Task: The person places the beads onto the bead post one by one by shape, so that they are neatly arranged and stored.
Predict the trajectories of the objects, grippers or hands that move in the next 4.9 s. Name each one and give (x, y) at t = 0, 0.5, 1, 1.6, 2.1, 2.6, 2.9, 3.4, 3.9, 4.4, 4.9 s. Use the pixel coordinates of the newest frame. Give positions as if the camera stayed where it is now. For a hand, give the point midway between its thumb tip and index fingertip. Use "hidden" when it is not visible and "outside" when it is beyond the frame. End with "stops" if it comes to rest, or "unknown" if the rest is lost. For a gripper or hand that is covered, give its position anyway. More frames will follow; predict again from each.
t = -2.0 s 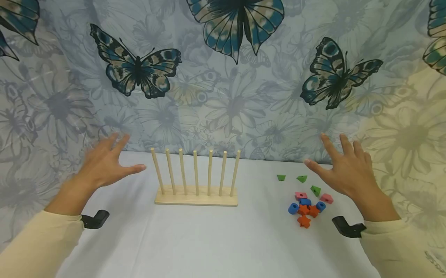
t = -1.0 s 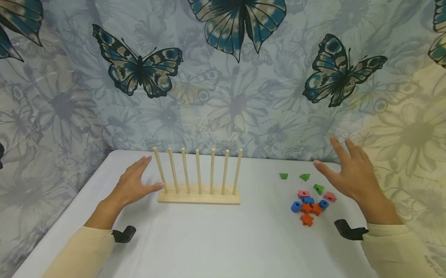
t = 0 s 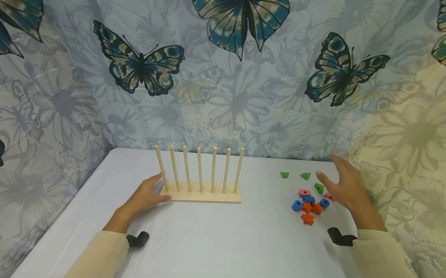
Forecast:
pink trapezoid bead: (329, 197) (329, 197) (329, 197) (329, 197) (329, 195) (328, 197) (334, 191) (334, 171) (320, 163) (282, 155) (236, 149)
right hand: (333, 163) (338, 172) (341, 179) (347, 186) (338, 193) (336, 197) (342, 190) (342, 170) (327, 163) (289, 154) (242, 148)

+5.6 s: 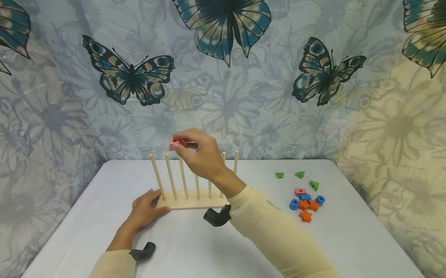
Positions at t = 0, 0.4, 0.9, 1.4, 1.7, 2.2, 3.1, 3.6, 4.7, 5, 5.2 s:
pink trapezoid bead: (177, 144) (160, 143) (151, 147) (150, 152) (151, 155) (153, 160) (159, 178) (161, 188) (163, 197) stops
right hand: (178, 143) (162, 141) (154, 145) (151, 150) (154, 152) (157, 155) (163, 174) (166, 183) (172, 190) (172, 188) (174, 183)

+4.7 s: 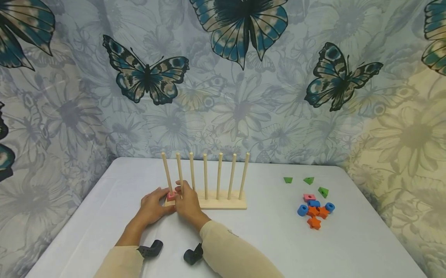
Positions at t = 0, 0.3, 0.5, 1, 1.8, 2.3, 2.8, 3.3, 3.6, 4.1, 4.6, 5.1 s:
right hand: (182, 190) (182, 187) (185, 183) (201, 182) (242, 181) (278, 166) (311, 162) (317, 172) (315, 179) (313, 186) stops

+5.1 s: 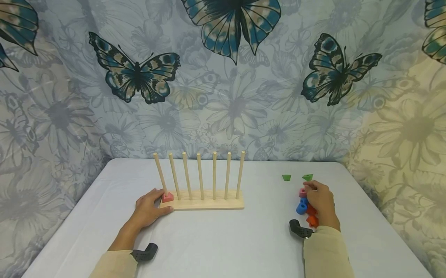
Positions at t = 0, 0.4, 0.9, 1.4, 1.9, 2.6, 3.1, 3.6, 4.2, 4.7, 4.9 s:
pink trapezoid bead: (303, 192) (303, 190) (303, 181) (303, 168) (297, 160) (252, 154) (208, 150) (176, 145) (157, 148) (152, 151) (151, 152)
right hand: (313, 186) (308, 190) (311, 181) (312, 168) (306, 161) (260, 157) (216, 152) (183, 145) (164, 147) (158, 149) (156, 150)

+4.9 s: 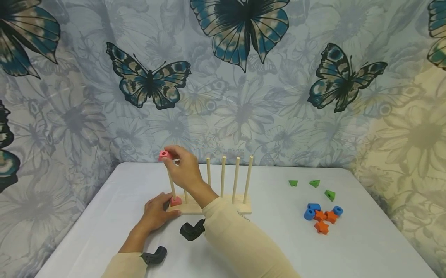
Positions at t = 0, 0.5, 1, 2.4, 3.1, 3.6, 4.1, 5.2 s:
pink trapezoid bead: (164, 155) (165, 155) (166, 156) (171, 178) (172, 187) (172, 191) (173, 197) (175, 198)
right hand: (168, 154) (170, 154) (171, 154) (178, 177) (180, 184) (181, 189) (182, 192) (191, 182)

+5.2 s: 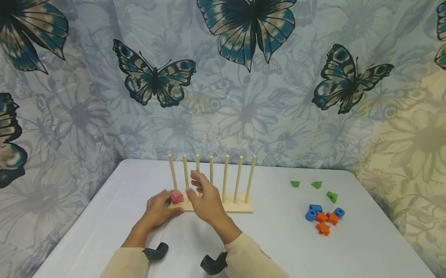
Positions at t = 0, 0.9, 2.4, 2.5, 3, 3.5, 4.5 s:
right hand: (194, 180) (236, 181) (346, 165) (356, 165) (371, 178) (355, 200) (337, 217)

